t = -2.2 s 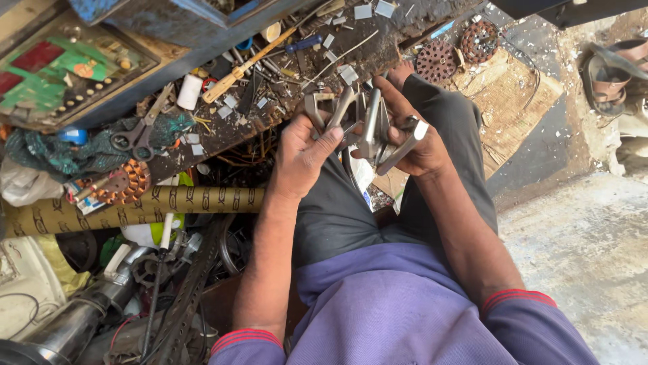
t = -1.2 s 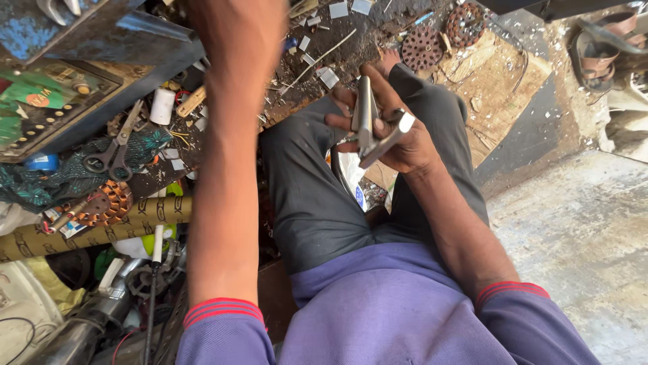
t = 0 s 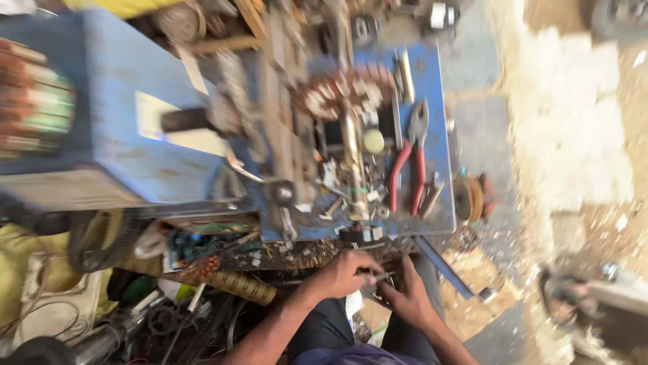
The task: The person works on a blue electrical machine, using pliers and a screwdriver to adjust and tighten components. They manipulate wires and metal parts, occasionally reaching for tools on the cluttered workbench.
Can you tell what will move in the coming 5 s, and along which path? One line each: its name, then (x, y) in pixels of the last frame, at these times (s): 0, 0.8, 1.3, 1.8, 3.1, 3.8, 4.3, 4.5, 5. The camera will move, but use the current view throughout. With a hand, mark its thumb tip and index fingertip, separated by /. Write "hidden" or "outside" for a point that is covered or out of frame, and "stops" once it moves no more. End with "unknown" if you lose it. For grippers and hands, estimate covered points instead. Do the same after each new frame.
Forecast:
triangular metal winding guide: (229, 185) (299, 173) (325, 156) (330, 162) (307, 178) (365, 126) (447, 205) (442, 220) (436, 248)
left hand: (372, 279)/(378, 271) (276, 168)/(280, 165) (299, 155)/(298, 150) (301, 159)/(302, 148) (253, 154)/(245, 142) (279, 85)/(266, 54) (284, 269)/(279, 261) (287, 291)/(282, 289) (320, 259)/(319, 256)
right hand: (381, 283)/(383, 260) (299, 115)/(308, 114) (314, 147)/(316, 135) (315, 148)/(316, 132) (275, 158)/(275, 148) (331, 106)/(325, 108) (431, 176)/(425, 172) (428, 192)/(421, 186) (417, 214)/(407, 215)

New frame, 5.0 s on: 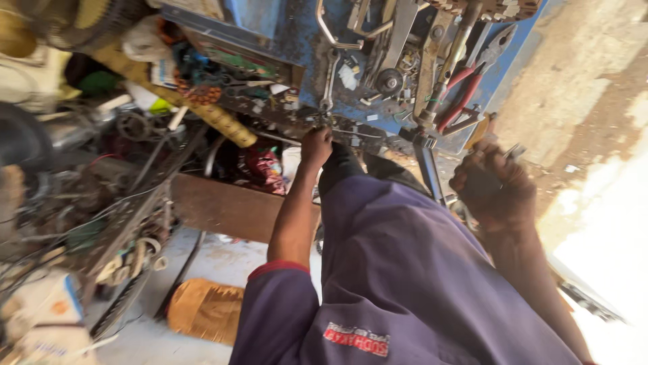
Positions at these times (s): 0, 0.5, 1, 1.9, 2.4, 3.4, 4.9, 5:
triangular metal winding guide: (484, 180) (491, 187) (491, 189) (516, 186) (528, 191) (543, 181) (532, 176) (532, 176)
small thin screwdriver: hidden hidden hidden (359, 205) (553, 239) (503, 204) (506, 200) (503, 198)
left hand: (332, 134)/(330, 130) (348, 113)/(342, 114) (347, 106)/(341, 109) (335, 218)/(340, 208) (506, 257)/(525, 241) (463, 223)/(480, 204) (472, 219)/(478, 193) (470, 217)/(476, 193)
right hand: (502, 161)/(485, 154) (507, 177)/(485, 165) (512, 177)/(488, 165) (551, 168)/(519, 153) (579, 168)/(541, 149) (586, 163)/(551, 148) (574, 161)/(537, 147) (573, 164)/(537, 148)

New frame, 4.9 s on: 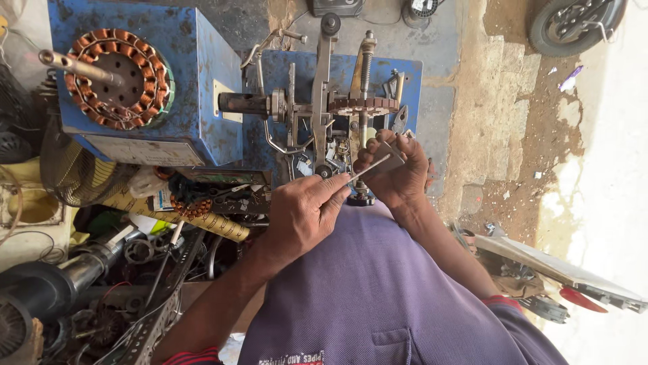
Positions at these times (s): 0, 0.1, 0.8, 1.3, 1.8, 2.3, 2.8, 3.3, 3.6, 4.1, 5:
triangular metal winding guide: (389, 156) (388, 156) (394, 147) (337, 140) (315, 143) (290, 39) (292, 72) (296, 84) (299, 82) (301, 82) (309, 77)
left hand: (348, 192)/(344, 174) (348, 191)/(344, 175) (298, 189)/(304, 172) (283, 177)/(269, 161) (300, 146)/(297, 137) (276, 36)/(277, 27) (293, 62)/(292, 58) (292, 64)/(290, 68) (298, 62)/(296, 68) (287, 76)/(289, 75) (304, 120)/(310, 94)
right hand: (404, 138)/(383, 138) (404, 140)/(384, 139) (398, 136)/(387, 136) (336, 137)/(337, 134) (318, 135)/(322, 128) (313, 119)/(310, 115) (310, 119)/(310, 109) (308, 120)/(306, 98) (309, 117)/(305, 99) (310, 118)/(307, 101) (410, 105)/(415, 88)

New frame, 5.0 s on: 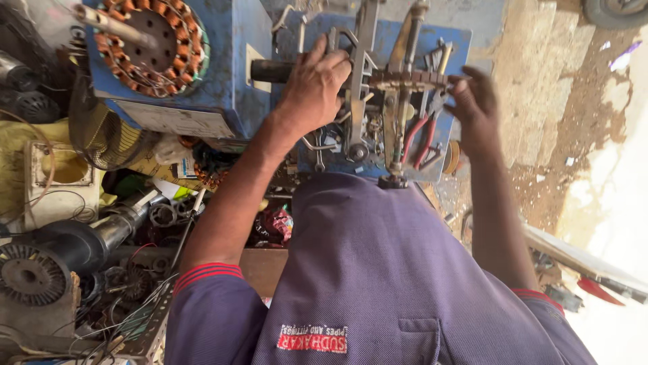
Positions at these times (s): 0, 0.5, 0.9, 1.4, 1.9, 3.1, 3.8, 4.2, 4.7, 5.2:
triangular metal winding guide: (347, 49) (346, 47) (344, 49) (346, 43) (346, 45) (344, 43) (335, 41) hidden hidden hidden
steel spanner: (319, 153) (319, 153) (319, 153) (319, 153) (319, 153) (319, 153) (319, 153) (319, 153) (297, 148) (316, 15)
unwound slotted stator core: (409, 80) (408, 79) (406, 83) (406, 80) (396, 80) (396, 73) (415, 76) stops
left hand: (337, 97)/(346, 68) (337, 85)/(349, 68) (338, 87)/(352, 68) (339, 86)/(355, 63) (335, 81)/(355, 57) (330, 77)/(343, 69) (336, 82)/(335, 65) (305, 127)/(293, 116) (302, 159)/(295, 160) (318, 54)/(312, 49)
right hand: (459, 84)/(465, 65) (443, 87)/(439, 76) (446, 84)/(415, 77) (455, 77)/(420, 74) (436, 78)/(400, 75) (450, 60)/(418, 54) (353, 94)/(341, 56) (344, 81)/(341, 70) (346, 83)/(337, 70) (348, 83)/(345, 73)

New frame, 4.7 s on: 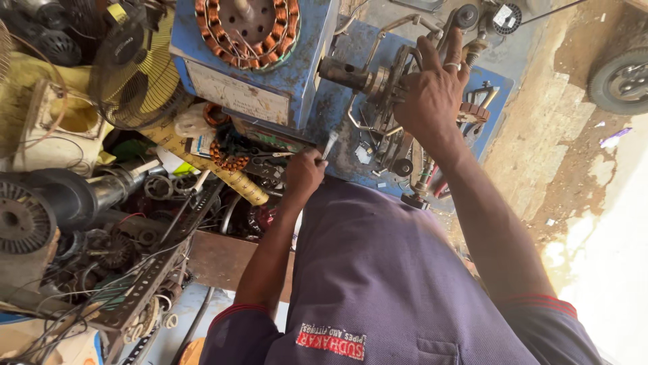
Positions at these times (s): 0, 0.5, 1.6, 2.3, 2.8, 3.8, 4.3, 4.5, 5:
steel spanner: (327, 150) (411, 31) (413, 14) (394, 1) (398, 3) (406, 7) (381, 140) (359, 118) (362, 122)
left hand: (329, 162)/(321, 161) (399, 69)/(395, 62) (410, 39)/(406, 34) (410, 31)/(404, 30) (409, 34)/(403, 28) (419, 21)/(408, 29) (389, 122)/(387, 113) (380, 117)/(383, 106) (380, 115)/(383, 107)
right hand: (404, 102)/(399, 87) (407, 102)/(407, 92) (414, 106)/(412, 93) (412, 102)/(409, 87) stops

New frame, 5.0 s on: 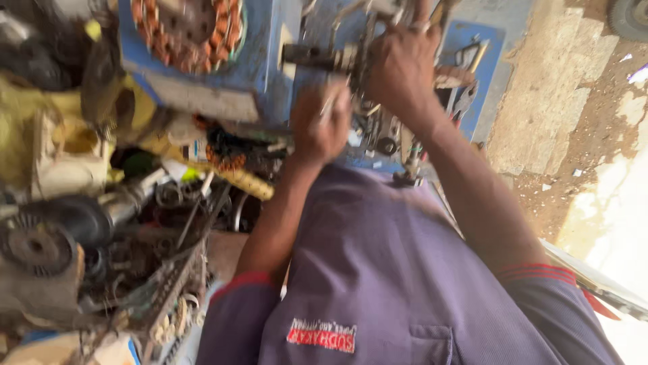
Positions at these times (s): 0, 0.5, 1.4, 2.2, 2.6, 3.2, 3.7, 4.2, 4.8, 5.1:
steel spanner: (327, 106) (331, 100) (333, 150) (354, 151) (373, 152) hidden hidden hidden hidden hidden
bent metal winding arm on shaft: (334, 59) (334, 59) (334, 59) (329, 64) (346, 67) (334, 75) (344, 76) (348, 68) stops
thin copper wire: hidden hidden hidden hidden hidden (318, 131) (302, 137) (357, 118) (359, 109) (356, 112)
left hand: (346, 95)/(348, 86) (348, 88)/(349, 85) (333, 153)/(324, 150) (362, 137)/(359, 140) (349, 123)/(342, 100) (309, 162)/(308, 153) (295, 162)/(285, 157) (358, 142)/(356, 105) (350, 114)/(346, 106) (350, 116)/(347, 107)
right hand: (378, 61)/(375, 56) (378, 63)/(376, 58) (488, 19)/outside (525, 104)/(493, 97) (526, 113)/(497, 104) (451, 127)/(470, 102) (378, 89)/(376, 76) (367, 131)/(357, 121) (374, 109)/(370, 104) (367, 114)/(364, 114)

